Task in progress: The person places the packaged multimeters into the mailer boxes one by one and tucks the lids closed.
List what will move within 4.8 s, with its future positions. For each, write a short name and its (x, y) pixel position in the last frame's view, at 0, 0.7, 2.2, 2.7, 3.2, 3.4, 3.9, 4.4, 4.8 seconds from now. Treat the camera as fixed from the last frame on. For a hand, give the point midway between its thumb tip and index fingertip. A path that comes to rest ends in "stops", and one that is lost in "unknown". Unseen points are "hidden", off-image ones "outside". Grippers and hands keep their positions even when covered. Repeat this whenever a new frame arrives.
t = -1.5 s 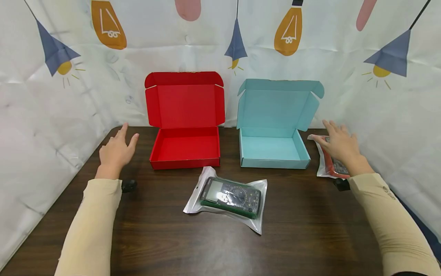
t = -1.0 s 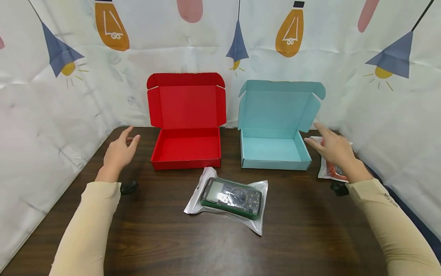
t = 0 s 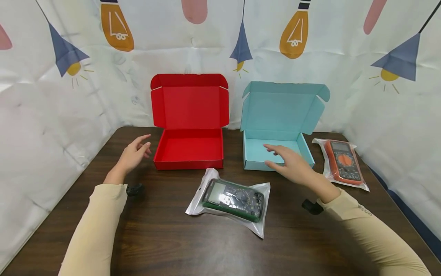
green multimeter in plastic bag: (233, 200) (233, 200) (232, 200) (232, 199) (232, 194) (233, 192) (233, 183) (230, 174) (226, 167)
left hand: (141, 139) (146, 143) (150, 146) stops
right hand: (259, 154) (228, 180) (212, 204) (212, 203) (213, 198) (214, 196) (216, 187) (214, 178) (211, 170)

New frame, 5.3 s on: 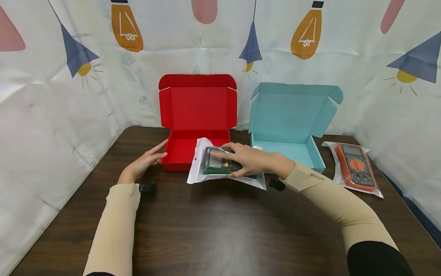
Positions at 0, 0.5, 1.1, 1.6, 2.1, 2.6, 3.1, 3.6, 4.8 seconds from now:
green multimeter in plastic bag: (229, 163) (223, 154) (215, 147) (208, 145) (204, 142) (205, 141) (203, 143) (199, 145) (200, 148)
right hand: (214, 166) (208, 158) (201, 150) (193, 148) (188, 146) (187, 145) (184, 147) (181, 151) (184, 153)

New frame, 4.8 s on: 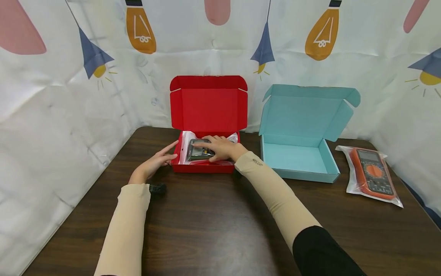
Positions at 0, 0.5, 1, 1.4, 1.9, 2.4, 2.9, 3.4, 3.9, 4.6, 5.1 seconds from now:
left hand: (168, 149) (168, 148) (169, 149) (168, 149) (169, 148) (168, 148) (169, 145) (161, 123) (164, 119) (168, 122) (167, 125)
right hand: (194, 154) (194, 155) (195, 156) (196, 155) (205, 156) (214, 149) (227, 131) (235, 122) (236, 122) (231, 127) (231, 128)

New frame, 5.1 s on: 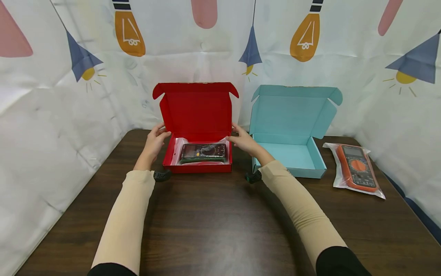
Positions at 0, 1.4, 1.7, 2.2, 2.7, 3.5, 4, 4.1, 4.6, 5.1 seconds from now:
red mailer box: (198, 136) (197, 141) (197, 140) (197, 141) (197, 142) stops
left hand: (158, 126) (150, 124) (149, 122) unknown
right hand: (222, 128) (224, 125) (226, 120) (224, 122) (223, 124) (224, 127) (226, 128) (226, 128) (231, 126) (223, 123)

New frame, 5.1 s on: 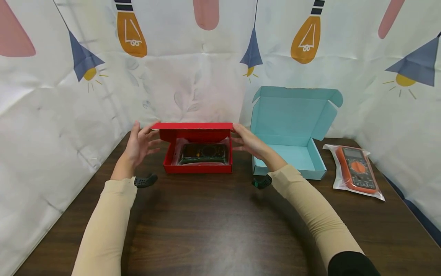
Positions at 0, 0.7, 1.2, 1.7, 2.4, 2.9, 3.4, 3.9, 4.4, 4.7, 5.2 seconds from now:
left hand: (141, 120) (151, 124) (152, 127) (155, 133) (158, 138) (158, 141) (160, 144) (162, 147) (164, 151) stops
right hand: (224, 124) (223, 128) (222, 132) (221, 137) (221, 142) (221, 145) (219, 150) (218, 153) (218, 156) (217, 158) (217, 160)

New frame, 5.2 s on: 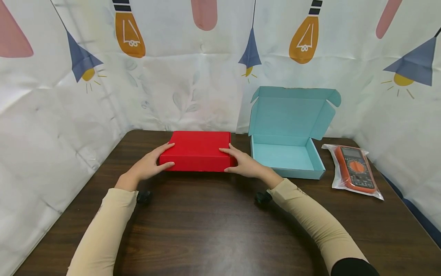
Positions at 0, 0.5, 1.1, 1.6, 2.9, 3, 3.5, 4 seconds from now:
left hand: (165, 154) (168, 153) (171, 155) (178, 155) (181, 154) unknown
right hand: (215, 160) (215, 162) (213, 162) (209, 163) stops

